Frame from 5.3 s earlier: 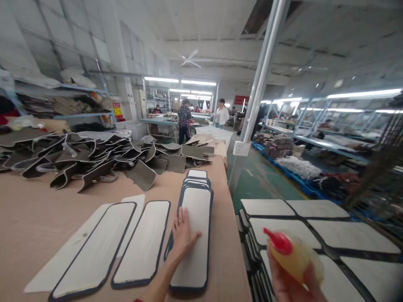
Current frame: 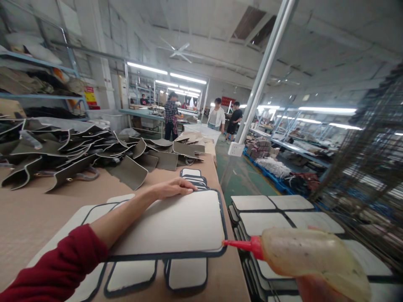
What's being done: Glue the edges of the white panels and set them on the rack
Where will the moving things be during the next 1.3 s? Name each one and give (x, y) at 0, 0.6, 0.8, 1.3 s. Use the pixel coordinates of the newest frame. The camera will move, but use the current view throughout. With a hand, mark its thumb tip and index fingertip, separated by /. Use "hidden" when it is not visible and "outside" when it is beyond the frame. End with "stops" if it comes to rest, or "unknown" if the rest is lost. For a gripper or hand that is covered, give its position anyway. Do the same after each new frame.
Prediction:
glue squeeze bottle with red nozzle: (307, 256) (309, 249) (311, 248) (331, 262)
white panel with dark border: (165, 225) (182, 227) (187, 226) (206, 233)
left hand: (196, 194)/(197, 195) (205, 189)/(205, 192) (209, 190)/(208, 191) (225, 194)/(223, 193)
right hand: (302, 257)/(317, 234) (301, 248)/(323, 238) (302, 244)/(326, 235) (324, 258)/(347, 249)

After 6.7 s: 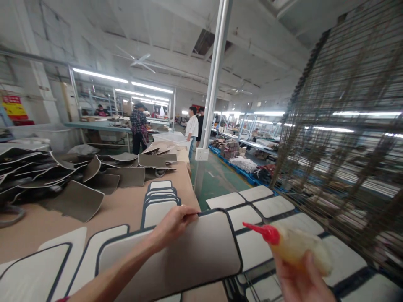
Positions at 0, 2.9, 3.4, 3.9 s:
glue squeeze bottle with red nozzle: (298, 249) hidden hidden (298, 266)
white panel with dark border: (176, 254) (214, 229) (207, 233) (207, 255)
left hand: (198, 217)/(197, 226) (193, 224)/(195, 206) (215, 220)/(208, 213) (208, 231)/(209, 228)

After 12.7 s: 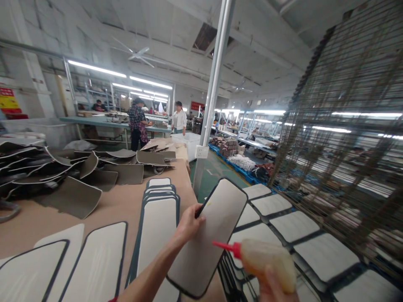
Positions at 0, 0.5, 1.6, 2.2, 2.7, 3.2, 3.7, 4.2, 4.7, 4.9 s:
glue squeeze bottle with red nozzle: (266, 260) (261, 240) (257, 257) (247, 242) (248, 258) (323, 299) (335, 290) (293, 299) (326, 279) (351, 264)
white panel with dark border: (208, 235) (215, 236) (210, 242) (208, 245) (209, 228) (213, 211) (216, 216) (214, 209) (219, 230) (222, 236)
left hand: (204, 222)/(209, 214) (208, 228)/(218, 218) (202, 229)/(212, 218) (202, 235)/(217, 220) (199, 220)/(199, 208) (199, 208)/(196, 199) (201, 209)/(199, 200) (200, 206)/(196, 196) (206, 219)/(205, 205) (208, 229)/(212, 215)
right hand: (264, 260)/(269, 257) (265, 237)/(262, 236) (258, 253)/(264, 250) (247, 239)/(254, 232) (250, 248)/(254, 239) (321, 289)/(319, 281) (335, 286)/(347, 277) (280, 301)/(298, 295) unknown

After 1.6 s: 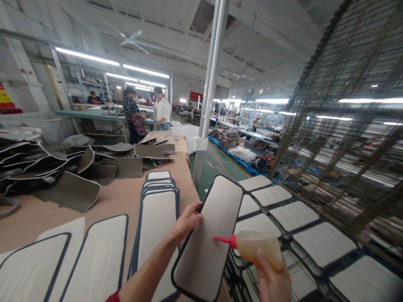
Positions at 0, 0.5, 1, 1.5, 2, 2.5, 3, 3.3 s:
glue squeeze bottle with red nozzle: (257, 248) (247, 234) (248, 250) (324, 291) (338, 283) (292, 287) (329, 271) (357, 259)
white panel with dark border: (210, 235) (208, 238) (209, 221) (212, 204) (216, 209) (213, 202) (218, 223) (221, 230)
left hand: (201, 222)/(211, 211) (201, 228)/(216, 213) (198, 213)/(198, 201) (198, 202)/(195, 192) (200, 202)/(198, 193) (199, 200)/(195, 189) (205, 212)/(204, 199) (206, 223)/(211, 208)
right hand: (258, 245)/(264, 241) (247, 232)/(254, 224) (250, 241)/(254, 231) (323, 283)/(320, 272) (340, 281)/(351, 270) (279, 291)/(297, 283) unknown

